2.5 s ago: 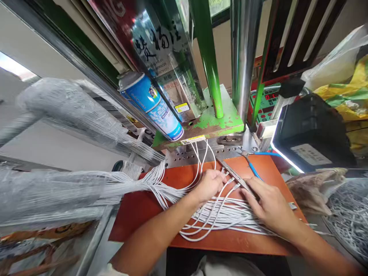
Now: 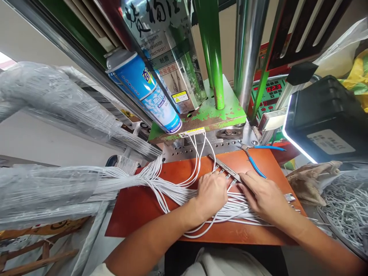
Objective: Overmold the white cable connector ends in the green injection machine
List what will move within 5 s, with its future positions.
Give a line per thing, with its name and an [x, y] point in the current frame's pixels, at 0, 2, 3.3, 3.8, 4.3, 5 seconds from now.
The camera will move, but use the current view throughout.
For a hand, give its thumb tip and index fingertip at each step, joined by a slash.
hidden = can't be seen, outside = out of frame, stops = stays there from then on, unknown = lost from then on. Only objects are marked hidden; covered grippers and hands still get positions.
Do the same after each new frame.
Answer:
metal connector holder bar: [231, 172] [230, 173] [230, 173] [230, 173] [228, 171] [225, 166]
bunch of four white cables: [200, 153] [187, 146] [205, 213] [233, 220] [109, 143] hidden
left hand: [228, 179]/[225, 183] [194, 125]/[201, 131] [198, 194]/[207, 198] [207, 191]/[221, 189] [130, 153]/[104, 143] [229, 215]/[224, 204]
right hand: [241, 184]/[241, 188] [203, 114]/[206, 108] [348, 178]/[338, 174] [273, 217]/[257, 208] [244, 182]/[239, 175] [239, 174]/[234, 170]

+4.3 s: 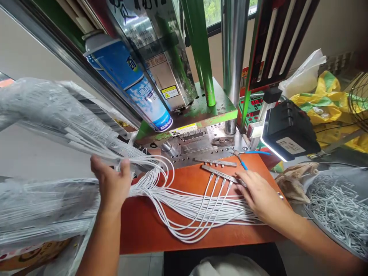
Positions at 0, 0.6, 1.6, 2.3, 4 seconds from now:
bunch of four white cables: [214, 195] [217, 190] [199, 156] [196, 163] [194, 157]
left hand: [131, 163]/[106, 155] [227, 218]/[222, 207] [191, 147]/[194, 139] [191, 148]/[194, 140] [151, 239]/[159, 217]
right hand: [238, 185]/[233, 179] [233, 177]/[229, 175] unknown

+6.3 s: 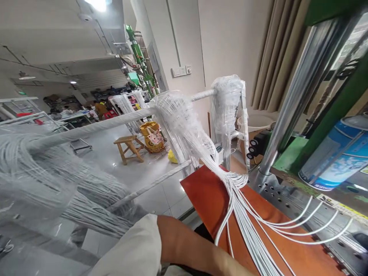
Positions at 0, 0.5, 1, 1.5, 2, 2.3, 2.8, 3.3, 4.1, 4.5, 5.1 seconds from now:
metal connector holder bar: hidden hidden hidden [343, 275] [337, 270] outside [340, 275] outside outside outside outside
bunch of four white cables: hidden hidden [284, 254] [294, 267] [290, 267] [294, 261] [290, 264] outside outside outside outside

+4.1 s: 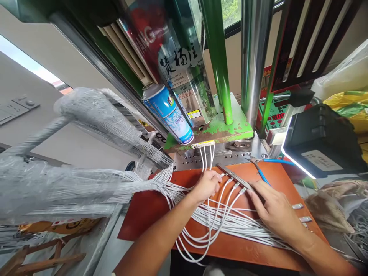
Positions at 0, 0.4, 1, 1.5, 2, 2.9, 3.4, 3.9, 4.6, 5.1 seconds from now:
metal connector holder bar: hidden hidden hidden hidden hidden hidden hidden hidden [224, 172] [217, 165]
metal connector holder bar: [237, 179] [236, 181] [235, 181] [235, 181] [235, 182] [230, 184] stops
bunch of four white cables: [207, 158] [207, 158] [207, 158] [207, 158] [207, 158] [204, 167] [208, 153] [205, 153] [212, 197] [209, 209]
bunch of four white cables: [223, 197] [224, 198] [224, 200] [224, 199] [223, 200] [225, 209] stops
white plastic runner scrap: hidden hidden hidden hidden hidden hidden hidden hidden [217, 179] [215, 193]
right hand: [249, 192]/[246, 190] [247, 196]/[244, 195] [247, 194]/[243, 190] [246, 195]/[242, 193] [245, 193]/[242, 190] [243, 191]/[238, 184] unknown

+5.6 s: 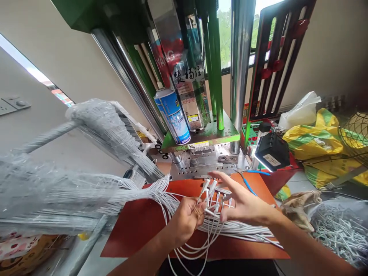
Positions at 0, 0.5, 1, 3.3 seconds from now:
bunch of four white cables: [205, 204] [214, 203] [217, 208] hidden
bunch of four white cables: [214, 223] [214, 223] [214, 223] [205, 165]
white plastic runner scrap: [221, 201] [296, 197] hidden hidden
left hand: [209, 202]/[202, 219] [206, 196]/[211, 202] [210, 198]/[215, 194] [204, 157]/[205, 152]
right hand: [218, 212]/[212, 174] [290, 202]/[283, 183] [256, 204]/[246, 202] [206, 145]/[206, 143]

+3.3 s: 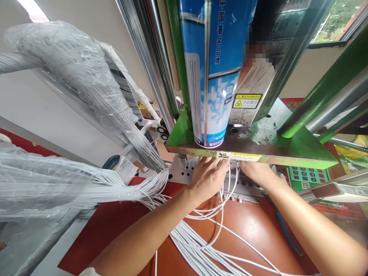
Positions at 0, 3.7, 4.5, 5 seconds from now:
right hand: [234, 149]/[231, 144] outside [261, 264]/[252, 251] [254, 220]/[246, 201]

